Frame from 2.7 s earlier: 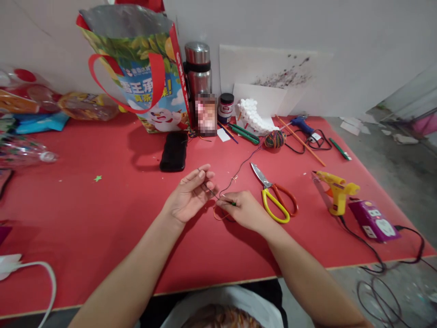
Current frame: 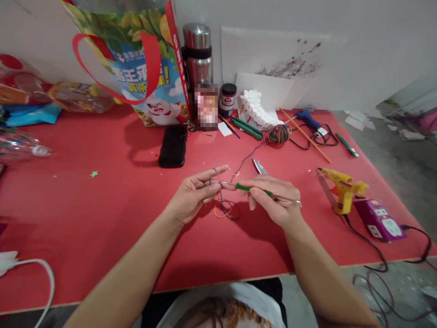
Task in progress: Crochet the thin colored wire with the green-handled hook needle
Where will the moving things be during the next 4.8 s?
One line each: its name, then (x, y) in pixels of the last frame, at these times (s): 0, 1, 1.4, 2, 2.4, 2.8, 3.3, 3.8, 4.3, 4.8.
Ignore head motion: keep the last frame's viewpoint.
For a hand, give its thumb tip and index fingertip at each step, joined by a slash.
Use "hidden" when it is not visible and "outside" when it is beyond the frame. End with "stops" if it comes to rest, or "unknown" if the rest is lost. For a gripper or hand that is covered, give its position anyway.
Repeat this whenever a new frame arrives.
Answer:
green-handled crochet hook: (254, 190) (238, 194) (234, 197) (245, 196) (233, 196) (235, 209) (243, 199) (243, 206) (257, 205) (265, 202)
thin multicolored yarn strand: (221, 190) (219, 191) (218, 192) (220, 191) (217, 191) (216, 191) (220, 190) (217, 192) (221, 194) (228, 212)
left hand: (224, 185)/(228, 167) (215, 182)/(223, 166) (215, 181)/(222, 165) (216, 184)/(225, 168) (215, 184)/(225, 168) (214, 181)/(221, 165) (209, 182)/(219, 163) (220, 187)/(228, 174) (227, 193)/(233, 185) (233, 220)/(246, 215)
right hand: (252, 191)/(241, 182) (233, 204)/(223, 193) (232, 208)/(219, 198) (241, 201)/(232, 194) (230, 206)/(222, 192) (229, 206)/(223, 194) (235, 201)/(228, 190) (238, 206)/(228, 198) (248, 206)/(238, 204) (262, 202)/(254, 201)

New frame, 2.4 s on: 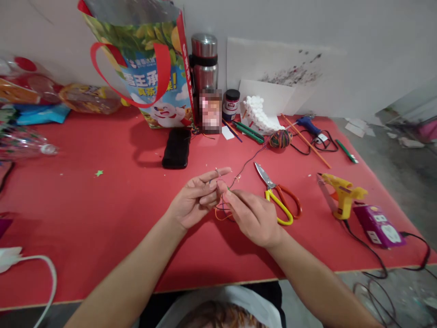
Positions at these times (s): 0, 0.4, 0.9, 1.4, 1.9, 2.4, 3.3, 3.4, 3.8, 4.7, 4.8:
green-handled crochet hook: (236, 198) (238, 211) (245, 202) (246, 208) (259, 207) (266, 204) (255, 185) (255, 186) (256, 208) (259, 215) (257, 213)
thin multicolored yarn strand: (220, 193) (219, 192) (223, 192) (220, 194) (223, 196) (230, 213) (223, 194) (223, 194) (226, 197) (227, 201) (227, 202)
left hand: (219, 186)/(228, 170) (217, 183)/(224, 168) (213, 184)/(222, 166) (223, 188)/(230, 177) (230, 195)/(235, 188) (235, 222)/(247, 217) (227, 190)/(234, 176) (227, 190)/(235, 176) (231, 199)/(240, 187) (233, 203)/(242, 192) (232, 205)/(243, 195)
right hand: (232, 208)/(225, 194) (231, 208)/(226, 196) (238, 203)/(232, 192) (240, 208)/(231, 200) (250, 208)/(241, 205) (264, 205)/(256, 203) (253, 184)/(249, 182) (253, 184)/(249, 183) (241, 206)/(229, 193) (237, 209)/(228, 202) (237, 211)/(227, 203)

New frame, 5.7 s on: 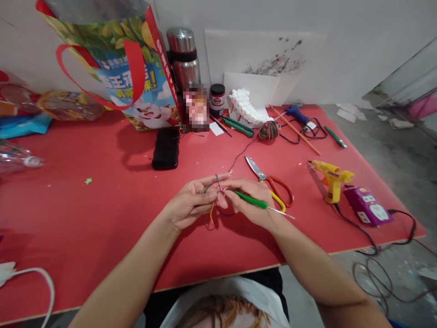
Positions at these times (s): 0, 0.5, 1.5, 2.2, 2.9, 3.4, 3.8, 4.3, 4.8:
green-handled crochet hook: (251, 200) (254, 201) (248, 190) (252, 185) (251, 177) (251, 196) (244, 203) (240, 206) (242, 202)
left hand: (221, 194)/(230, 176) (223, 197)/(217, 161) (218, 193)/(223, 164) (222, 193)/(220, 160) (223, 196)/(222, 163) (220, 192)/(213, 156) (221, 201)/(224, 168) (219, 199)/(228, 173) (222, 188)/(226, 167)
right hand: (225, 192)/(218, 187) (227, 197)/(221, 188) (231, 187)/(229, 186) (234, 186)/(231, 182) (241, 181)/(232, 180) (235, 193)/(224, 189) (228, 207)/(216, 196) (225, 205)/(217, 200) (227, 194)/(221, 191)

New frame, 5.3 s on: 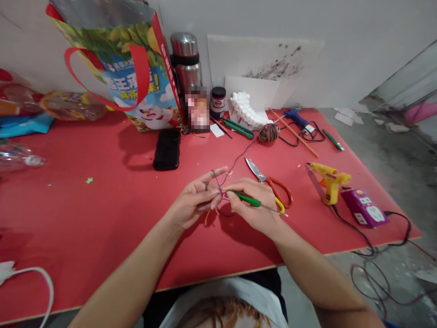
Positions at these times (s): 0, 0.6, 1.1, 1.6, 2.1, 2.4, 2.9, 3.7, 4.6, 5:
green-handled crochet hook: (248, 200) (246, 201) (244, 199) (247, 195) (252, 205) (253, 204) (260, 194) stops
thin multicolored yarn strand: (221, 190) (222, 188) (225, 187) (223, 188) (226, 189) (227, 190) (226, 197) (225, 195) stops
left hand: (222, 190)/(228, 169) (223, 189)/(224, 165) (227, 190)/(222, 163) (222, 193)/(226, 166) (227, 191)/(221, 163) (228, 192)/(220, 161) (228, 202)/(229, 170) (227, 200)/(226, 165) (232, 200)/(214, 158) (231, 199)/(213, 158)
right hand: (230, 192)/(224, 195) (231, 192)/(223, 188) (232, 191)/(227, 184) (233, 193)/(231, 186) (236, 195)/(230, 191) (237, 195)/(233, 188) (246, 193)/(240, 195) (246, 190)/(240, 191) stops

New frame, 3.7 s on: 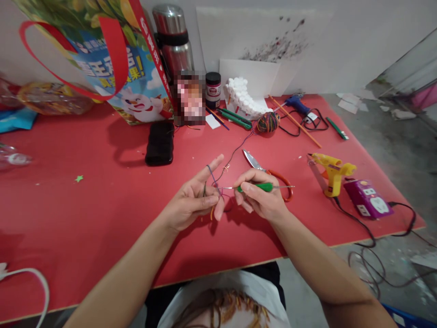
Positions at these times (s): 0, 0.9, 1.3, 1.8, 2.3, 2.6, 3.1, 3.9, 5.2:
green-handled crochet hook: (258, 188) (259, 188) (259, 188) (263, 188) (245, 195) (266, 183) (257, 166) (240, 175) (228, 189)
thin multicolored yarn strand: (219, 190) (223, 189) (222, 189) (215, 184) (222, 182) (213, 185) (222, 160) (213, 176) (207, 176)
left hand: (221, 196)/(221, 158) (226, 196)/(207, 151) (225, 195)/(206, 151) (219, 185)/(197, 148) (230, 198)/(208, 151) (202, 172)/(205, 158) (201, 161)/(205, 150) (212, 175)/(207, 170) (204, 173)/(203, 159)
right hand: (241, 185)/(236, 186) (242, 183)/(239, 185) (242, 183)/(239, 185) (245, 178)/(241, 180) (224, 186)/(224, 183) (249, 169)/(245, 176) (230, 159)/(229, 168) (220, 168)/(218, 176) (213, 179)/(207, 178)

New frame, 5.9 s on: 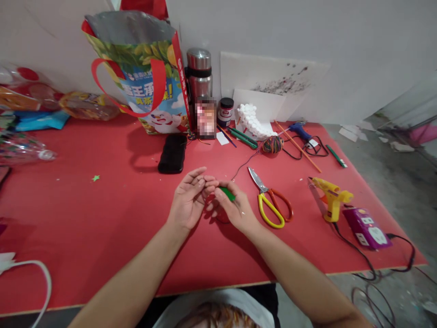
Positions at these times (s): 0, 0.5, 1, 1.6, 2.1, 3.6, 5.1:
green-handled crochet hook: (229, 194) (243, 199) (237, 207) (255, 194) (252, 191) (239, 196) (249, 195)
left hand: (209, 182)/(204, 170) (208, 182)/(208, 174) (206, 176)/(215, 174) (207, 180)/(207, 165) (222, 195)/(221, 173) (214, 186)/(214, 169) (218, 193)/(221, 175)
right hand: (216, 190)/(213, 185) (226, 189)/(224, 192) (223, 195)/(218, 197) (240, 186)/(236, 177) (238, 180)/(230, 174) (227, 191)/(220, 188) (235, 192)/(232, 188)

